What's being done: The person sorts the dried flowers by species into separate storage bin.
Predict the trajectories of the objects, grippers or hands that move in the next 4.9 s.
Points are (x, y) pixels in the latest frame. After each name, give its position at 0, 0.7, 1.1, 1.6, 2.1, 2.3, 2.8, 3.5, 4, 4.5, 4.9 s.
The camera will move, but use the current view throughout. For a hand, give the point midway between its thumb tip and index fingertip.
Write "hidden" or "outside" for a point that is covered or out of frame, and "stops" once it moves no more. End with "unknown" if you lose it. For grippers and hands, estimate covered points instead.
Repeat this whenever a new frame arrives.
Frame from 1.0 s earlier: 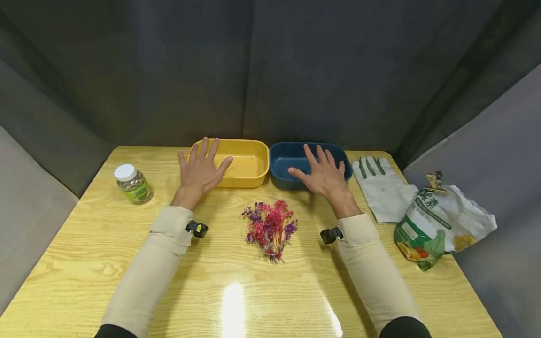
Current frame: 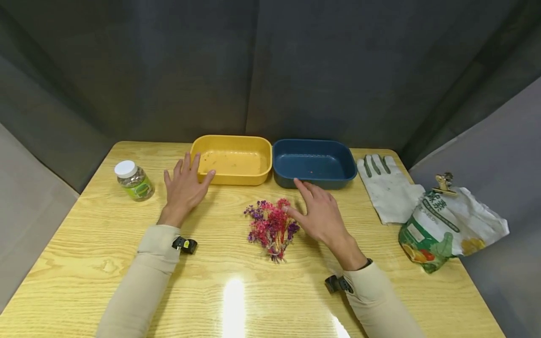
large pink dried flower sprig: (279, 217) (279, 217) (279, 217) (278, 217) (278, 217) (277, 215) (279, 204) (283, 195) (282, 188) (279, 195) (287, 188)
red dried flower sprig: hidden hidden hidden hidden hidden hidden (279, 217) (280, 210) (280, 202) (280, 206) (283, 202)
right hand: (296, 193) (292, 221) (290, 232) (284, 235) (283, 236) (285, 232) (290, 223) (292, 217) stops

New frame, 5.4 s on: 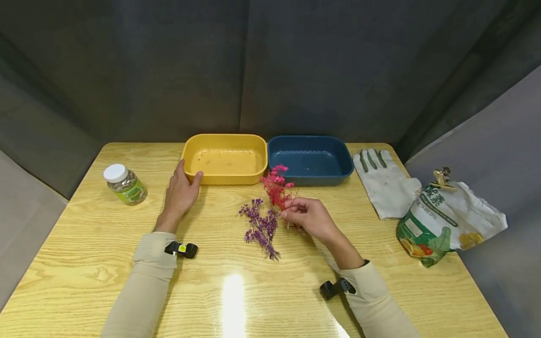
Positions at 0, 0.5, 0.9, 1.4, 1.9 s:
large pink dried flower sprig: (277, 183) (282, 175) (268, 165) (255, 145) (246, 138)
right hand: (290, 210) (287, 204) (279, 192) (268, 168) (259, 158)

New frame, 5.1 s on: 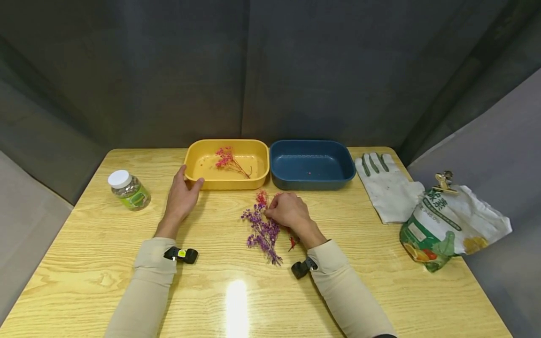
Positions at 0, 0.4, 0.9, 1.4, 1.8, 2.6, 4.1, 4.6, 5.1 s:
small red dried flower sprig: (263, 199) (264, 196) (269, 182) (265, 166) (249, 149) (251, 169) stops
red dried flower sprig: (283, 211) (283, 211) (283, 211) (283, 211) (283, 211) (283, 211) (282, 207) (282, 205) (277, 197)
right hand: (276, 212) (280, 205) (281, 193) (276, 177) (265, 161) (274, 166) (292, 211) (292, 212) (292, 202)

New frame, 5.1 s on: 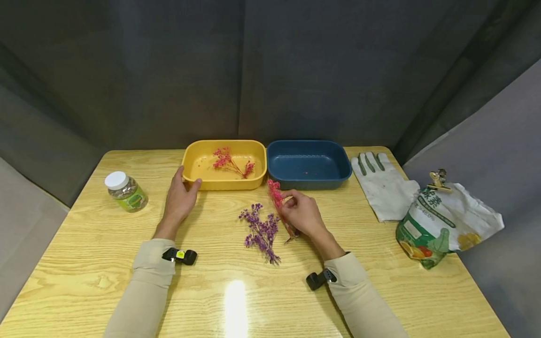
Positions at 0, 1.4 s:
red dried flower sprig: (276, 195) (245, 148)
right hand: (289, 201) (258, 156)

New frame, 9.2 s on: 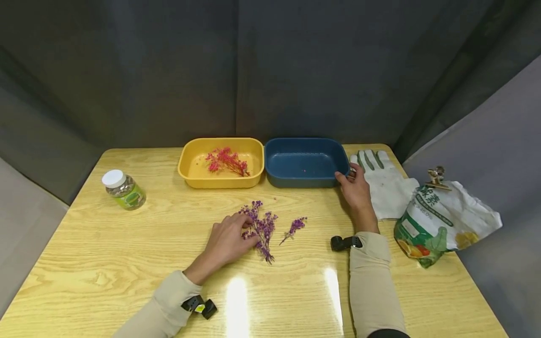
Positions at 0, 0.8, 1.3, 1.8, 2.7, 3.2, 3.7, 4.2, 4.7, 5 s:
branching purple dried flower sprig: (254, 218) (257, 215) (257, 215) (255, 214) (256, 209) (251, 196) (234, 193) (242, 189) (254, 184) (258, 176)
purple dried flower sprig: (267, 226) (268, 224) (268, 224) (268, 224) (268, 225) (268, 221) (260, 200) (258, 196) (270, 212) (270, 212)
left hand: (264, 227) (267, 219) (265, 226) (265, 231) (260, 226) (261, 219) (259, 215) (261, 214) (263, 206) (267, 199)

